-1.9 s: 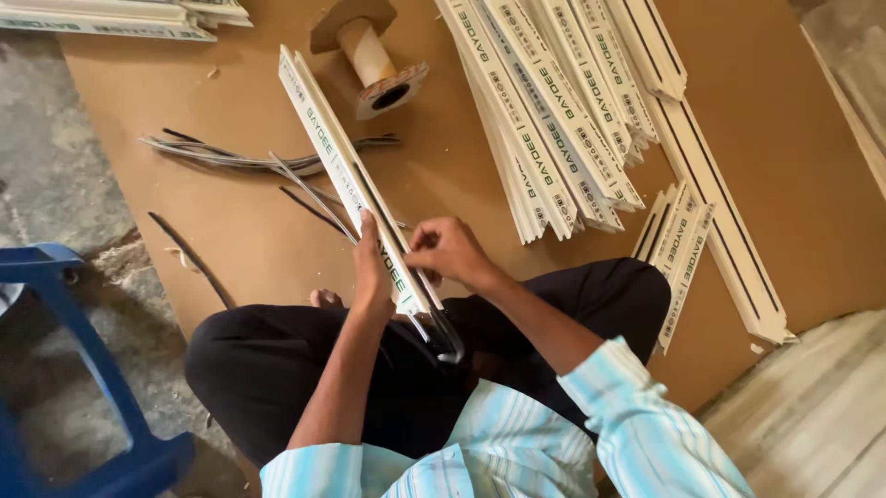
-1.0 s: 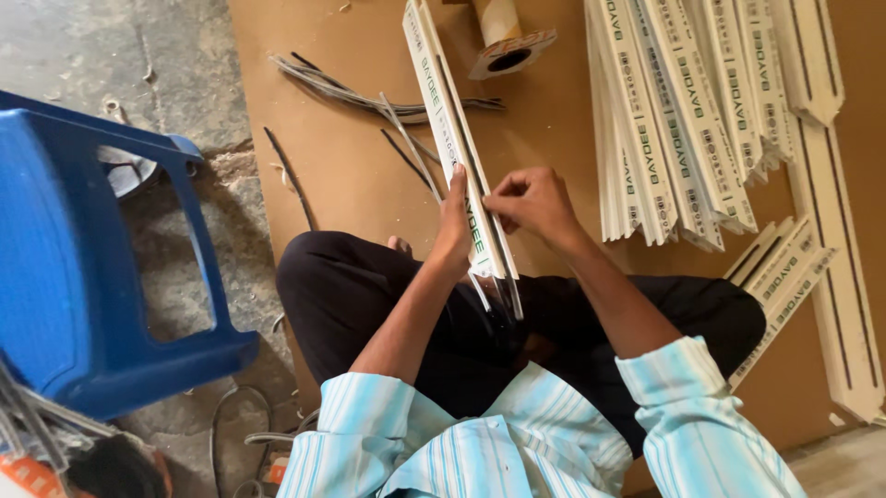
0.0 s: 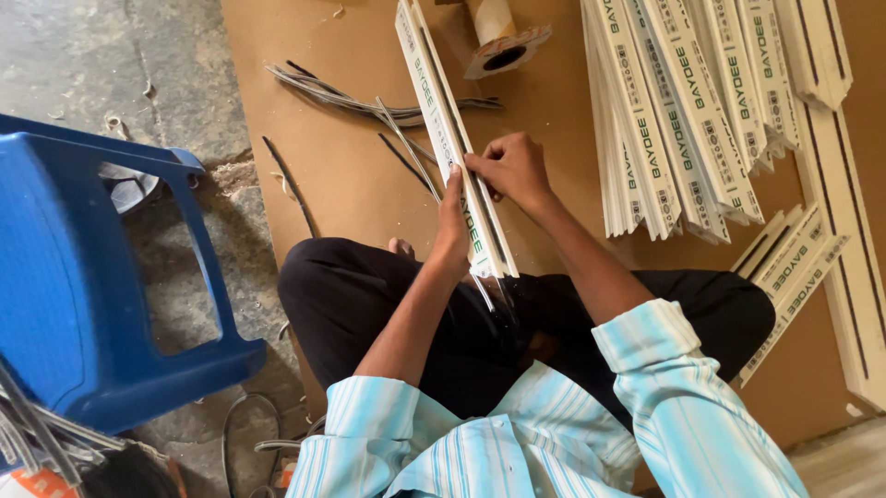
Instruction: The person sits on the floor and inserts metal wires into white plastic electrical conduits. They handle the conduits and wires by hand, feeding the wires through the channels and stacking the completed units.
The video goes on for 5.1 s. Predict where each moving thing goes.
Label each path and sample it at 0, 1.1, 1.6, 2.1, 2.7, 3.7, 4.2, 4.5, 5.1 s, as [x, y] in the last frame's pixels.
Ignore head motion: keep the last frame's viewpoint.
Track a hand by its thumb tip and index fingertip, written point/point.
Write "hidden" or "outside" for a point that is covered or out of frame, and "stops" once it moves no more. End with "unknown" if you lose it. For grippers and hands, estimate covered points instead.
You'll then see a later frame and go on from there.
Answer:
white BAYDEE plastic conduit: [454, 138] [439, 150] [442, 159] [457, 149] stops
grey flexible wire strip: [407, 163] [407, 163] [410, 154] [615, 218] [571, 312] [553, 318] [551, 319] [547, 320] [542, 314]
left hand: [455, 171]/[477, 176] [456, 169]/[473, 174] [459, 168]/[453, 155] [471, 165]/[475, 142] [467, 149]/[478, 126] stops
right hand: [468, 155]/[480, 171] [503, 201]/[505, 193] [520, 299]/[497, 289] [659, 195]/[659, 211] [549, 302]/[547, 312] [524, 267]/[521, 272] [527, 267]/[528, 274] [523, 267]/[524, 276] [520, 257]/[525, 268]

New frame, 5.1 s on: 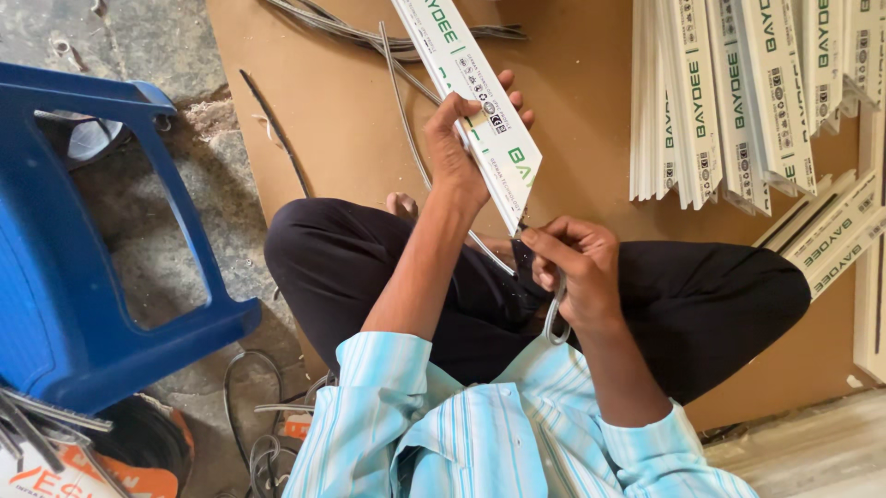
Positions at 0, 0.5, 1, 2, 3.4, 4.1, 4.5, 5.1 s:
grey flexible wire strip: [554, 313] [557, 315] [555, 316] [554, 313] [545, 307] [552, 320] [555, 320] [529, 322]
right hand: [532, 235]/[536, 247] [538, 242]/[538, 253] [534, 242]/[536, 256] [537, 245]/[539, 256] [532, 237]/[537, 255] [527, 241]/[527, 238] [533, 238]/[533, 230] [560, 203]/[554, 195]

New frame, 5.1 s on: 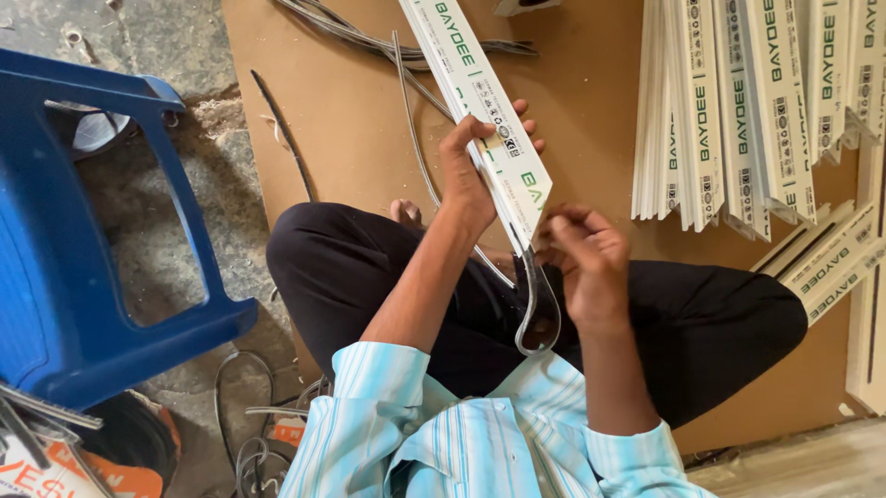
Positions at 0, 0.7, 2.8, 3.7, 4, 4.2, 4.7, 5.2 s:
white BAYDEE plastic conduit: [475, 111] [483, 91] hidden hidden [431, 47] [507, 76] [521, 112] [527, 136]
grey flexible wire strip: [523, 339] [538, 341] hidden hidden hidden hidden [534, 165] [516, 153]
left hand: [487, 128]/[513, 99] [539, 241]/[527, 188] unknown
right hand: [559, 222]/[554, 213] [535, 183]/[522, 174] unknown

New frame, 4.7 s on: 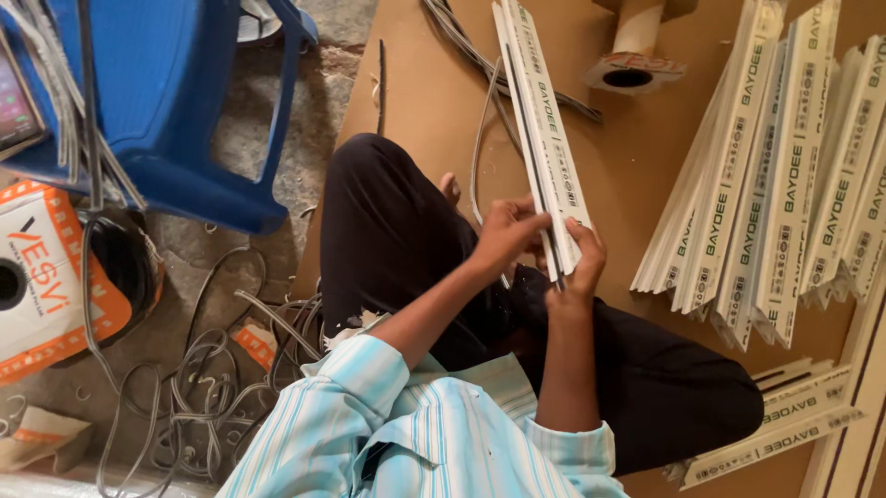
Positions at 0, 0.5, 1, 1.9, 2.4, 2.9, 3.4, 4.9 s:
white BAYDEE plastic conduit: [543, 138] [539, 163] [540, 154] [521, 148] [505, 176] [621, 191] outside [651, 491]
grey flexible wire strip: [537, 187] [526, 173] [529, 177] hidden hidden hidden hidden hidden
left hand: [551, 220]/[561, 215] [529, 185]/[539, 190] [526, 181]/[537, 191] [520, 249]/[515, 201] [532, 279]/[546, 193] [638, 399]/[648, 343] [662, 386]/[673, 365] [509, 126]/[511, 120]
right hand: [575, 221]/[563, 218] [563, 225]/[553, 213] [564, 223]/[554, 210] [466, 291]/[543, 229] [511, 422]/[524, 316] [545, 421]/[627, 388] outside outside

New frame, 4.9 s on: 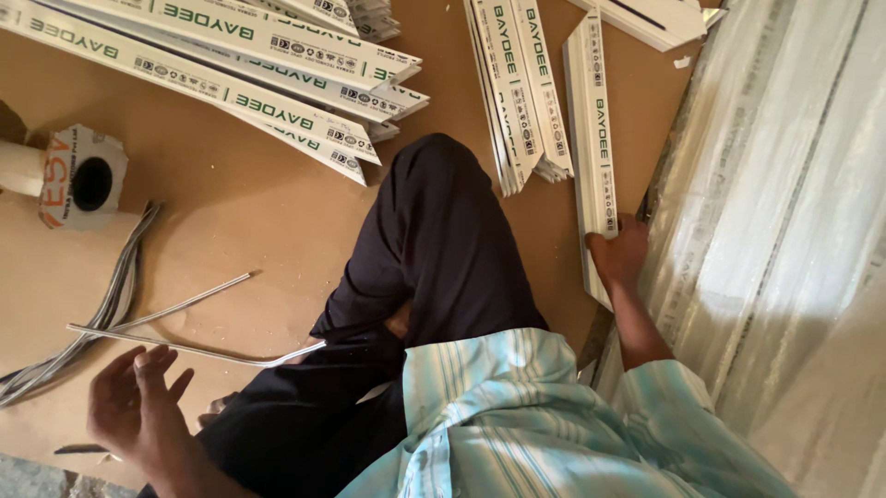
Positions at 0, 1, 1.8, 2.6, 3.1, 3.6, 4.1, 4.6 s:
small stack of short white conduits: [521, 90] [514, 72] [512, 67] [486, 70] [487, 64] [491, 66] [494, 55] [475, 61]
left hand: [144, 359]/[140, 351] [155, 357]/[153, 351] [413, 216]/[412, 211] [429, 215]/[428, 212] [374, 299]/[372, 295] [352, 303]/[354, 305] [355, 304]/[353, 304] [167, 373]/[170, 372]
right hand: [595, 233]/[611, 218] [496, 113]/[564, 44] [485, 114]/[546, 20] [460, 117]/[516, 35] [458, 107]/[524, 35] [462, 113]/[515, 45] [478, 105]/[523, 49] [455, 71]/[463, 40]

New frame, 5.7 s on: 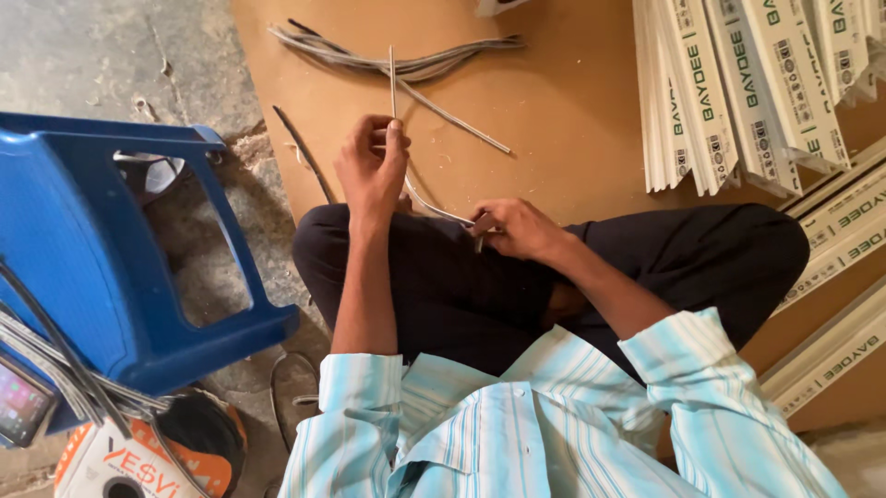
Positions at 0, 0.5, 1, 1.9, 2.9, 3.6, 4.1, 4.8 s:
grey flexible wire strip: [407, 177] [569, 251] [576, 276] [608, 304] hidden hidden [568, 228] [527, 208]
grey flexible wire strip: [436, 111] [427, 101] [421, 122] [566, 259] hidden hidden [558, 208] [525, 201]
white BAYDEE plastic conduit: [800, 76] [800, 76] [800, 76] [800, 76] [783, 12] [725, 27] [626, 13] [488, 145]
left hand: [395, 122]/[395, 123] [481, 128]/[491, 114] [467, 153]/[476, 149] [616, 287]/[624, 284] [805, 82]/[709, 13] [734, 38]/[679, 34] [576, 122]/[546, 42] [490, 199]/[486, 171]
right hand: [485, 235]/[472, 232] [657, 298]/[636, 291] [643, 251]/[616, 236] [634, 291]/[613, 286] [574, 261]/[572, 248] [596, 259]/[586, 243] [587, 242]/[579, 268] [547, 199]/[540, 205]

